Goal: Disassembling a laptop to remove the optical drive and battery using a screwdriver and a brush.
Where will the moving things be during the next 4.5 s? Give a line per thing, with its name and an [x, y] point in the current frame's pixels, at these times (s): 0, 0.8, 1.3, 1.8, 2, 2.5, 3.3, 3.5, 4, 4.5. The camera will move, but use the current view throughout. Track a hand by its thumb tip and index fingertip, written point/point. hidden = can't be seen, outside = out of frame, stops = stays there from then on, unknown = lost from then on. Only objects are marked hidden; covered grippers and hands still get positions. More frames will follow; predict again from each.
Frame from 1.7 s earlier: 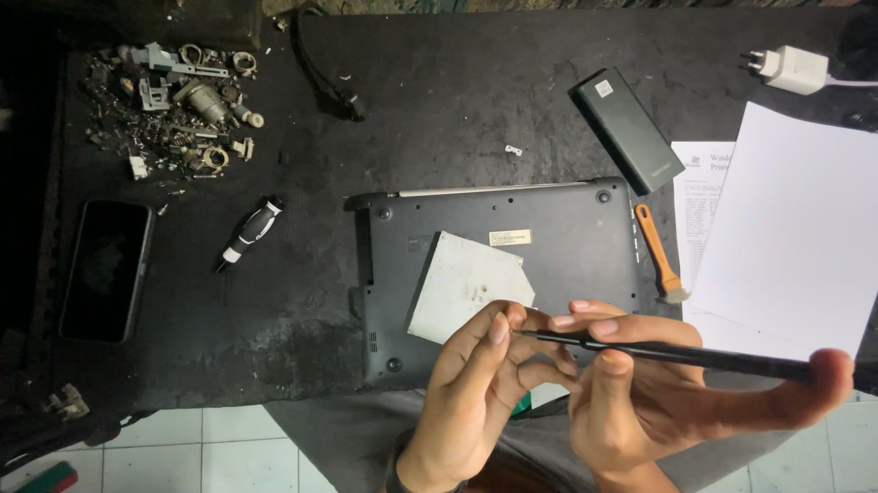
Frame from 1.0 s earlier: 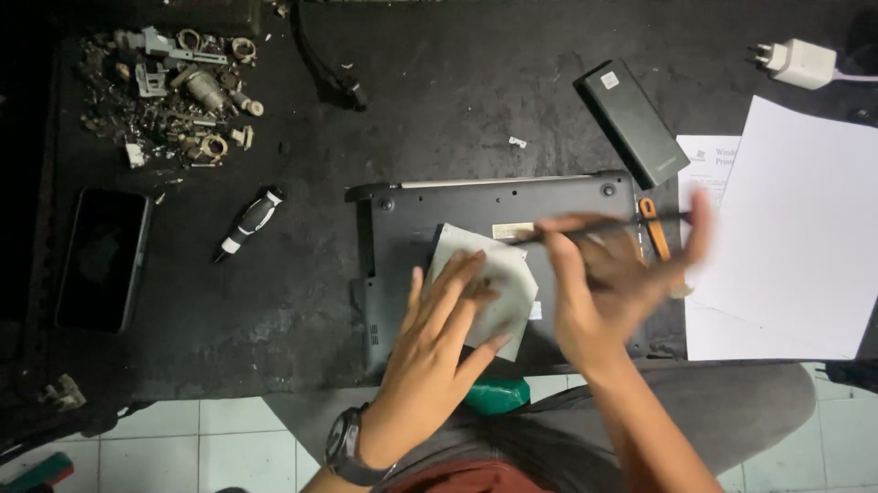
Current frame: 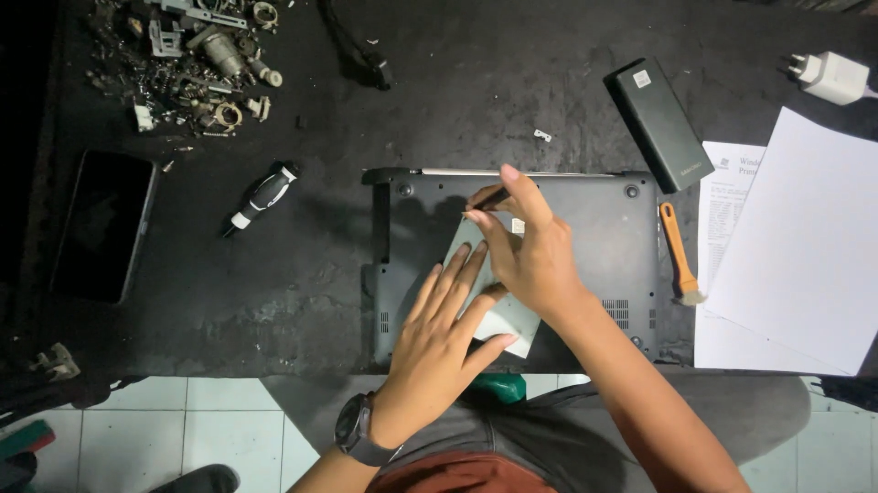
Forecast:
slim black precision screwdriver: [491, 200] [467, 209] [477, 210] [481, 204] [477, 207] [480, 211] [491, 203] [496, 196] [484, 202] [486, 202]
left hand: [515, 335]/[507, 285] [516, 336]/[505, 285] [517, 337]/[501, 292] [517, 338]/[503, 287] [517, 336]/[507, 286] [516, 336]/[506, 287] [495, 295]/[455, 231] [493, 284]/[458, 232] stops
right hand: [477, 214]/[509, 172] [477, 218]/[468, 192] [487, 228]/[484, 192] [477, 220]/[487, 173] [465, 229]/[484, 183] [464, 223]/[487, 187] [474, 218]/[510, 172] [467, 217]/[520, 164] [476, 215]/[503, 165] [465, 221]/[506, 168]

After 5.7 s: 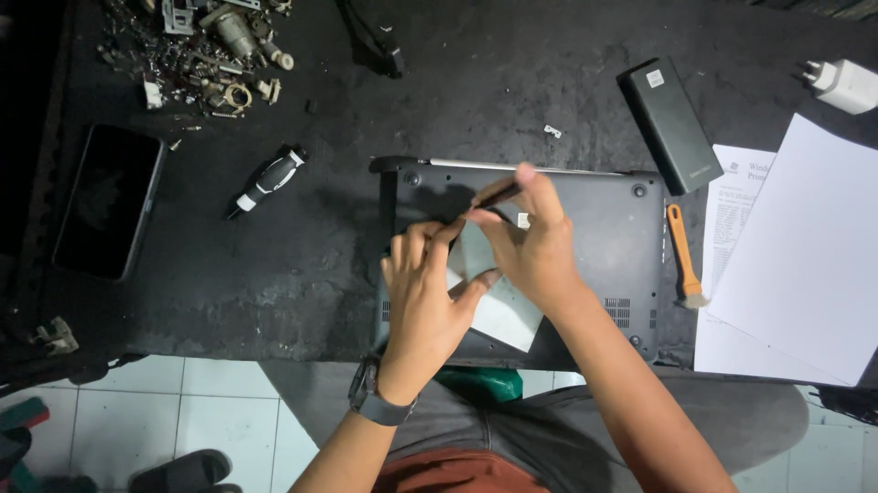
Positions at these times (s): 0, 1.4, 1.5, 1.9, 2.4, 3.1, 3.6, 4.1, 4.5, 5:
slim black precision screwdriver: [499, 196] [488, 199] [509, 189] [649, 215] [642, 220] [595, 241] [594, 236] [619, 118] [567, 129] [644, 173]
silver optical drive: [492, 282] [495, 282] [495, 282] [508, 274] [509, 270] [506, 271] [506, 271] [510, 278] [506, 280] [563, 305]
small metal bracket: [553, 130] [553, 130] [553, 130] [553, 130] [553, 130] [553, 130] [553, 130] [553, 130] [554, 169] [555, 232]
left hand: [495, 278]/[463, 226] [492, 277]/[464, 222] [494, 275]/[464, 222] [519, 282]/[503, 220] [555, 313]/[556, 241] [552, 315]/[552, 239] [553, 315]/[553, 239] [531, 278]/[476, 199] [520, 266]/[482, 200] [543, 324]/[530, 309]
right hand: [473, 211]/[519, 163] [477, 207]/[497, 169] [485, 197]/[541, 145] [624, 217]/[720, 186] [604, 226]/[692, 201] [584, 251]/[624, 232] [581, 245]/[620, 223] [607, 134]/[619, 147] [558, 141]/[569, 134] [623, 151]/[627, 153]

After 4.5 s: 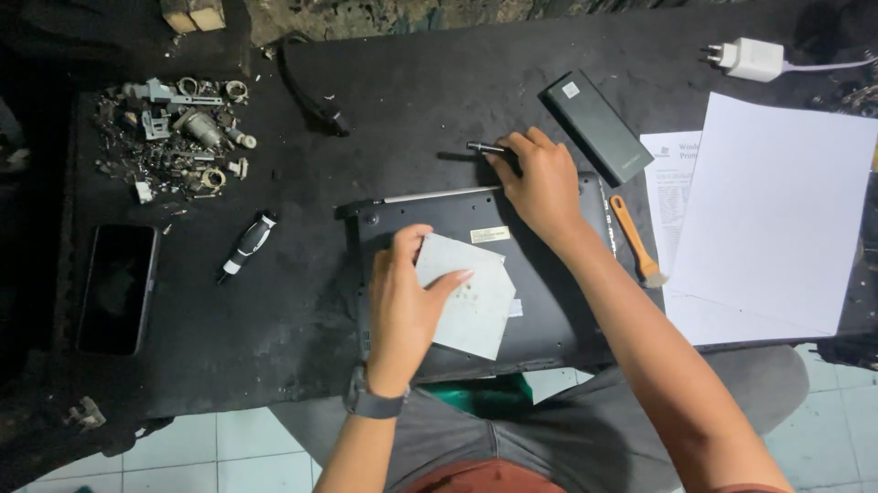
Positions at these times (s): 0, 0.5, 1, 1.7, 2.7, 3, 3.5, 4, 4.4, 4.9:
slim black precision screwdriver: [499, 151] [541, 181] [517, 359] [505, 364] [525, 358] [522, 358] [528, 344] [518, 86] [483, 75] [492, 81]
silver optical drive: [461, 294] [481, 307] [478, 311] [478, 309] [482, 310] [481, 310] [478, 309] [467, 282] [451, 262] [459, 273]
small metal bracket: [490, 187] [491, 244] [492, 324] [481, 325] [488, 325] [488, 324] [484, 319] [467, 279] [433, 209] [443, 210]
left hand: [470, 279]/[426, 228] [468, 326]/[451, 315] [468, 334]/[451, 329] [475, 332]/[477, 312] [479, 333]/[476, 316] [478, 333]/[478, 314] [476, 328]/[474, 316] [465, 289]/[465, 277] [432, 222]/[429, 220] [440, 241]/[431, 229]
right hand: [494, 162]/[502, 154] [522, 166]/[521, 168] [544, 317]/[512, 322] [536, 311]/[496, 320] [524, 311]/[504, 312] [562, 303]/[502, 309] [504, 329]/[511, 302] [502, 87]/[569, 18] [474, 65]/[517, 28] [485, 71]/[530, 35]

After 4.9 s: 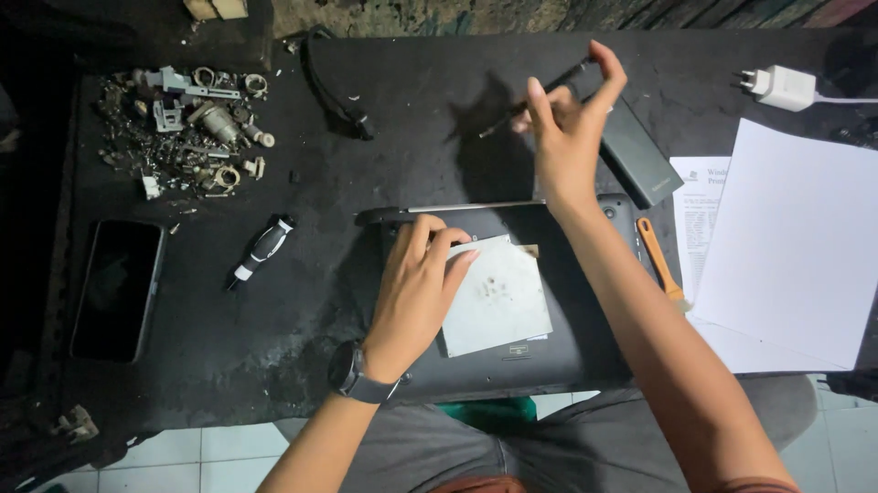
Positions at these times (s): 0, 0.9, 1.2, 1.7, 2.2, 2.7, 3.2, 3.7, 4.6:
slim black precision screwdriver: [538, 96] [545, 184] [592, 193] [590, 219] [583, 219] [582, 216] [573, 208] [580, 191] [493, 244]
silver optical drive: [491, 293] [504, 293] [505, 290] [505, 288] [504, 288] [504, 289] [501, 289] [497, 292] [460, 345]
small metal bracket: [480, 228] [499, 231] hidden hidden hidden hidden hidden [479, 236] hidden
left hand: [472, 259]/[463, 245] [503, 232]/[504, 223] [498, 230]/[492, 227] [493, 233]/[491, 233] [492, 230]/[490, 232] [495, 232]/[492, 235] [488, 233]/[481, 230] [490, 277]/[448, 223] [445, 351]/[444, 325]
right hand: [532, 85]/[583, 51] [550, 175]/[590, 141] [579, 189]/[676, 166] [573, 225]/[664, 202] [567, 223]/[660, 194] [568, 217]/[659, 188] [546, 210]/[619, 171] [600, 169]/[583, 153] [473, 255]/[468, 236]

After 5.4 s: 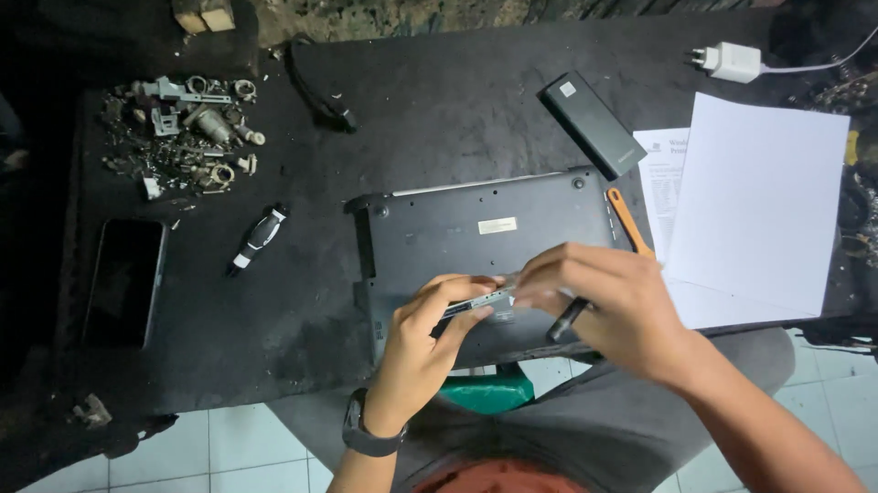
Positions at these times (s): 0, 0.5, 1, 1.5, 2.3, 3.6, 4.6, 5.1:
slim black precision screwdriver: [572, 312] [539, 326] [544, 341] [540, 343] [621, 198] [519, 302] [510, 268] [521, 261]
silver optical drive: [491, 297] [478, 292] [486, 297] [486, 297] [483, 292] [472, 292] [479, 290] [479, 289]
small metal bracket: [509, 285] [500, 293] [492, 300] [489, 301] [481, 294] [471, 287] [480, 282] [480, 283]
left hand: [484, 310]/[492, 296] [481, 307]/[486, 287] [491, 324]/[485, 308] [485, 321]/[482, 307] [483, 312]/[478, 296] [479, 305]/[474, 282] stops
right hand: [516, 303]/[521, 295] [521, 280]/[490, 288] [521, 310]/[514, 296] [538, 295]/[516, 296] [609, 207]/[727, 125] [538, 311]/[495, 298] [499, 288]/[529, 247] [494, 288]/[552, 237]

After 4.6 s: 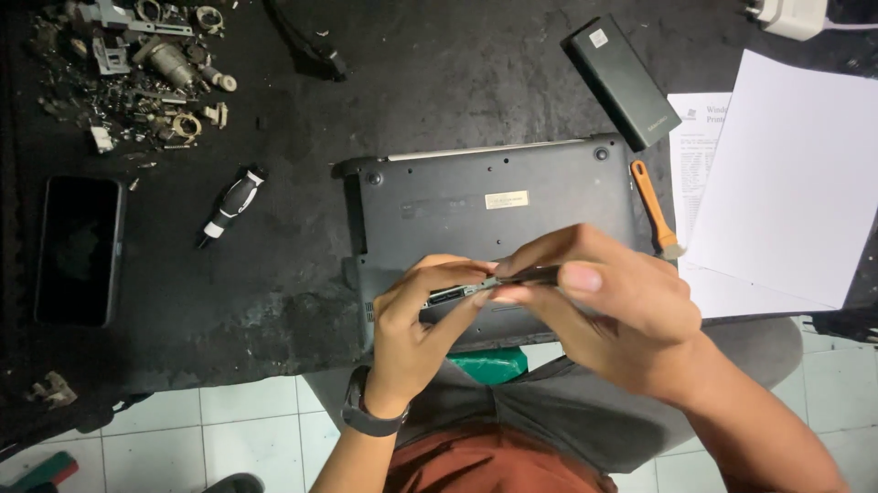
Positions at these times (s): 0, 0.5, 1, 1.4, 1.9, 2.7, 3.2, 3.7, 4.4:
slim black precision screwdriver: [535, 277] [552, 272] [547, 297] [542, 281] [533, 287] [543, 305] [722, 226] [607, 279] [579, 276]
silver optical drive: [487, 283] [487, 283] [488, 282] [484, 281] [469, 288] [475, 288] [489, 280] [519, 319] [494, 301]
small metal bracket: [491, 281] [491, 282] [492, 280] [490, 278] hidden hidden [490, 276] [470, 278] [452, 255]
left hand: [485, 295]/[483, 277] [485, 295]/[481, 277] [485, 293]/[484, 275] [486, 291]/[484, 273] [485, 294]/[475, 271] [485, 292]/[480, 279] [488, 294]/[480, 275] [473, 297]/[459, 297] [470, 312]/[464, 277]
right hand: [515, 291]/[572, 265] [509, 291]/[612, 260] [555, 312]/[524, 287] [496, 306]/[602, 278] [565, 287]/[492, 284] [555, 294]/[514, 291] [652, 238]/outside [606, 307]/[608, 349] [577, 303]/[571, 335]

